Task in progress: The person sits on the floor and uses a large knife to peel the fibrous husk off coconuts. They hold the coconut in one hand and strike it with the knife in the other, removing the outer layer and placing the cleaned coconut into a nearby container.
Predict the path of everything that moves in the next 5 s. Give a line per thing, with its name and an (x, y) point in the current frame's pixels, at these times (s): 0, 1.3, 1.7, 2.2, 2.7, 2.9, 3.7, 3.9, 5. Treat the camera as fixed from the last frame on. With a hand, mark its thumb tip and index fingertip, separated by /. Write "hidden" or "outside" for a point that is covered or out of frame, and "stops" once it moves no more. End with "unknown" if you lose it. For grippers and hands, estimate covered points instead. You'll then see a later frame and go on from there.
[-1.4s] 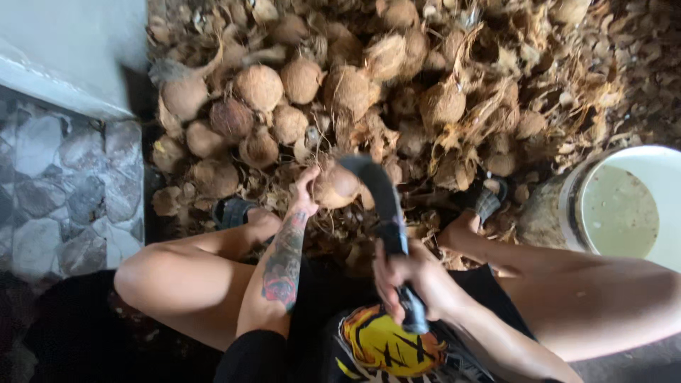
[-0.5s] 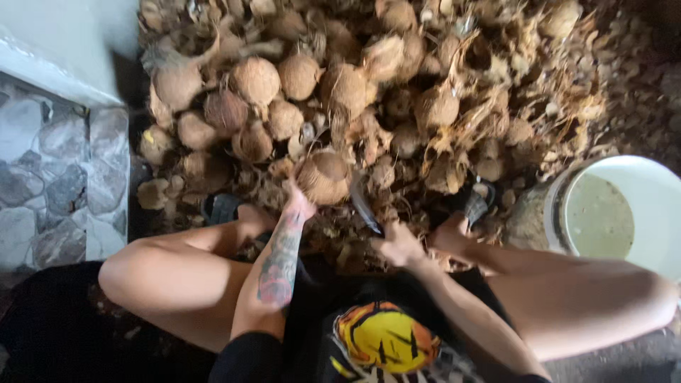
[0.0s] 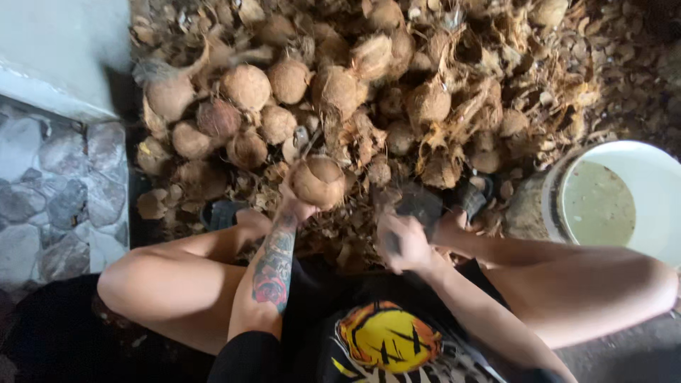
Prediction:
brown coconut with white spots: (317, 182) (325, 177) (330, 181) (324, 182) (325, 188) (328, 193) (318, 177) (322, 187) (321, 194)
large curved knife: (410, 218) (393, 212) (371, 212) (437, 239) (504, 303) (377, 233) (392, 211) (483, 291) (503, 300)
left hand: (304, 166)/(322, 168) (334, 175)/(294, 157) (318, 168)/(320, 168) (299, 173)/(321, 174) (309, 171)/(319, 170) (308, 173)/(309, 170) (288, 168)/(304, 165) (299, 170)/(315, 172) (302, 174)/(319, 176)

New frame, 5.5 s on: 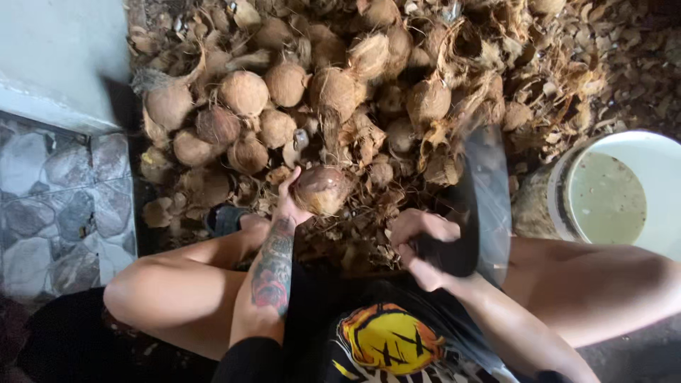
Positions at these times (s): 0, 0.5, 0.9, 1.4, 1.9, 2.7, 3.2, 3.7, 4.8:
brown coconut with white spots: (321, 190) (326, 184) (327, 182) (323, 185) (325, 176) (317, 174) (317, 178) (329, 188) (320, 177)
large curved knife: (479, 229) (427, 186) (386, 220) (383, 237) (369, 215) (392, 203) (395, 211) (373, 217) (357, 213)
left hand: (298, 175)/(319, 179) (297, 166)/(315, 164) (305, 171)/(313, 164) (299, 170)/(309, 169) (302, 168)/(315, 171) (292, 164)/(307, 166) (283, 169)/(298, 165) (313, 169)/(324, 173) (302, 165)/(313, 164)
right hand: (397, 251)/(398, 259) (395, 243)/(396, 256) (382, 248)/(391, 271) (379, 246)/(380, 257) (374, 246)/(375, 250) (389, 236)/(398, 251) (394, 242)/(396, 256) (378, 251)/(390, 272) (368, 250)/(374, 253)

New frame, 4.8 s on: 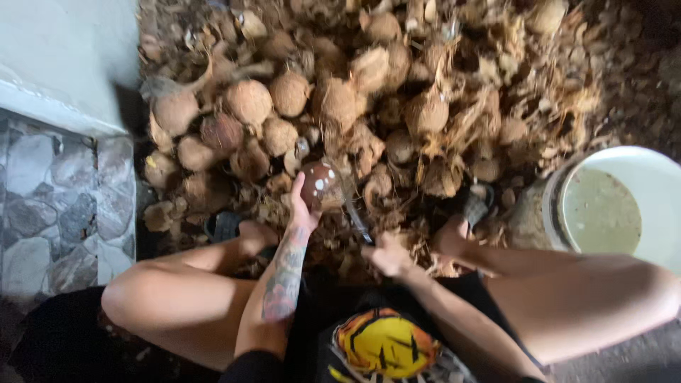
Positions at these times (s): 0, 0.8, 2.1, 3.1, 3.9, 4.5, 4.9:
brown coconut with white spots: (322, 185) (322, 187) (326, 186) (323, 182) (320, 193) (303, 174) (323, 194)
large curved knife: (358, 220) (376, 212) (473, 225) (390, 217) (477, 277) (396, 245) (404, 237)
left hand: (305, 172)/(316, 173) (297, 171)/(313, 171) (316, 174)/(322, 174) (298, 165)/(315, 168) (305, 176)/(316, 179) (268, 158)/(301, 142) (315, 174)/(315, 179)
right hand: (368, 257)/(374, 261) (377, 254)/(385, 273) (383, 283)/(390, 288) (385, 253)/(393, 274) (384, 260)/(381, 263) (387, 288)/(383, 283) (371, 257)/(371, 253)

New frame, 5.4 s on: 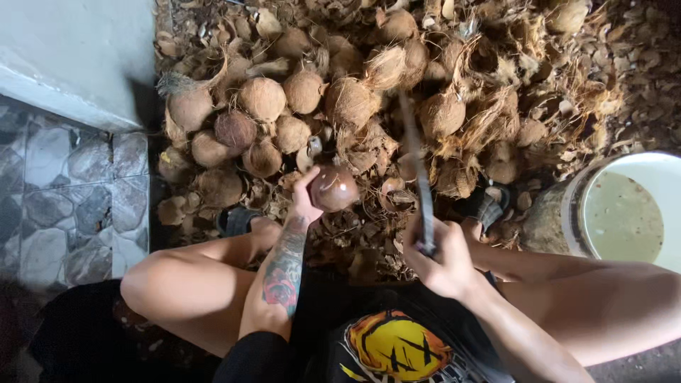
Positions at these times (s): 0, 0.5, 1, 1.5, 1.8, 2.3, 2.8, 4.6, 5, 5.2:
brown coconut with white spots: (333, 188) (320, 186) (322, 183) (319, 188) (319, 190) (117, 109) outside hidden hidden hidden
large curved knife: (422, 191) (369, 225) (362, 216) (375, 181) (375, 183) (377, 199) stops
left hand: (311, 170)/(322, 168) (301, 172)/(315, 168) (306, 169)/(319, 168) (306, 172)/(316, 179) (303, 174)/(312, 182) (43, 133)/(101, 100) outside (291, 60)/(300, 62) (343, 153)/(343, 159) (324, 169)/(326, 174)
right hand: (405, 250)/(405, 257) (382, 267)/(386, 275) (381, 256)/(376, 237) (374, 218)/(386, 211) (373, 218)/(384, 210) (177, 139)/(143, 97) (44, 350)/(1, 335) (633, 57)/(617, 73) (437, 197)/(428, 173) (436, 178)/(427, 166)

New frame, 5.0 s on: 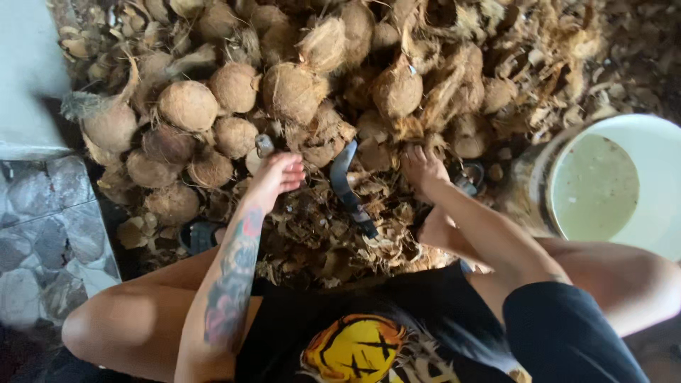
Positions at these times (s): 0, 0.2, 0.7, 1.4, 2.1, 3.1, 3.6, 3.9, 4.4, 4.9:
large curved knife: (347, 191) (347, 191) (347, 191) (348, 176) (379, 188) (350, 202) (384, 205) (434, 275) (374, 242) (362, 258)
fibrous light brown coconut: (424, 162) (421, 160) (368, 178) (281, 206) (300, 212) (289, 210) (289, 220) (286, 214) (286, 206) (293, 209)
left hand: (299, 157)/(302, 160) (282, 177)/(286, 179) (319, 180)/(326, 186) (258, 189)/(273, 176) (288, 193)/(299, 198) (262, 199)/(282, 195) (251, 199)/(283, 188) (262, 205)/(284, 191) (266, 189)/(283, 181) (281, 198)/(291, 194)
right hand: (412, 184)/(400, 159) (411, 162)/(400, 149) (365, 214)/(364, 158) (345, 227)/(361, 198) (353, 258)/(350, 260) (337, 244)/(340, 239) (366, 244)/(367, 262) (335, 313)/(336, 306) (345, 317)/(338, 310) (347, 319)/(350, 329)

